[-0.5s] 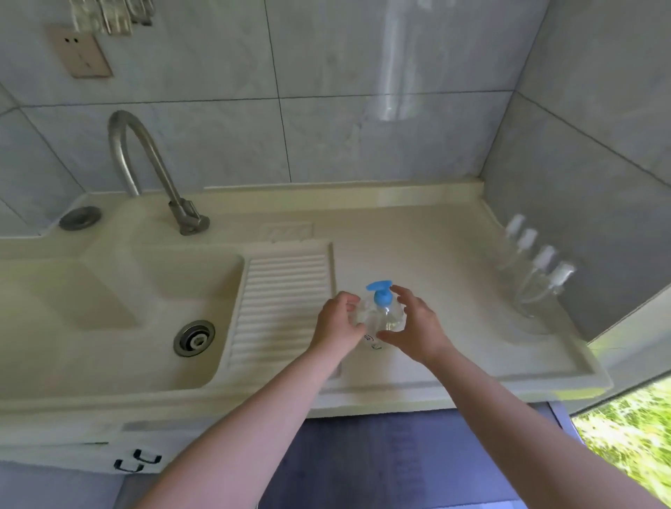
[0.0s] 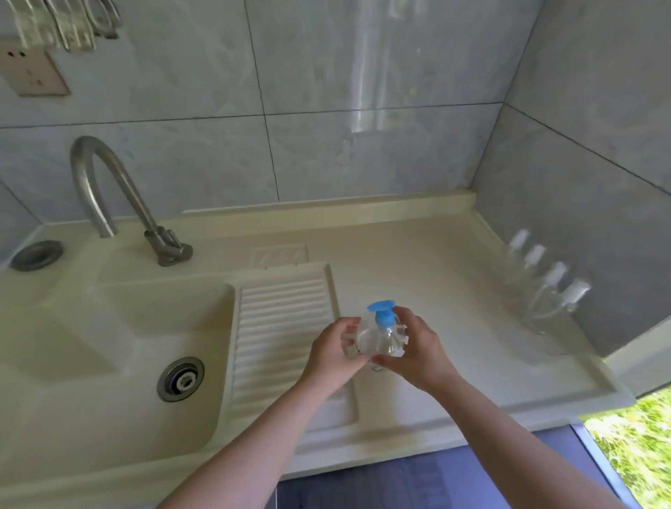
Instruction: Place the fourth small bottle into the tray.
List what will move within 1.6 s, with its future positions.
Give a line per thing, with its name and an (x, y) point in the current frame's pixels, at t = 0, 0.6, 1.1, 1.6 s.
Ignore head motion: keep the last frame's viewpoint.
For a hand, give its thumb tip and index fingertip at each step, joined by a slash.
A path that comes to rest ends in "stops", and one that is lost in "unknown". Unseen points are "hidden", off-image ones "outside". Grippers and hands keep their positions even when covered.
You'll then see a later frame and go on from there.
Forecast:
clear pump bottle with blue top: (380, 336) (273, 235) (222, 231) (216, 238)
left hand: (371, 354)/(361, 321) (263, 262)/(252, 237) (208, 257)/(198, 237) (205, 268)/(199, 249)
right hand: (371, 361)/(386, 311) (260, 239)/(281, 216) (218, 236)/(223, 210) (214, 250)/(215, 217)

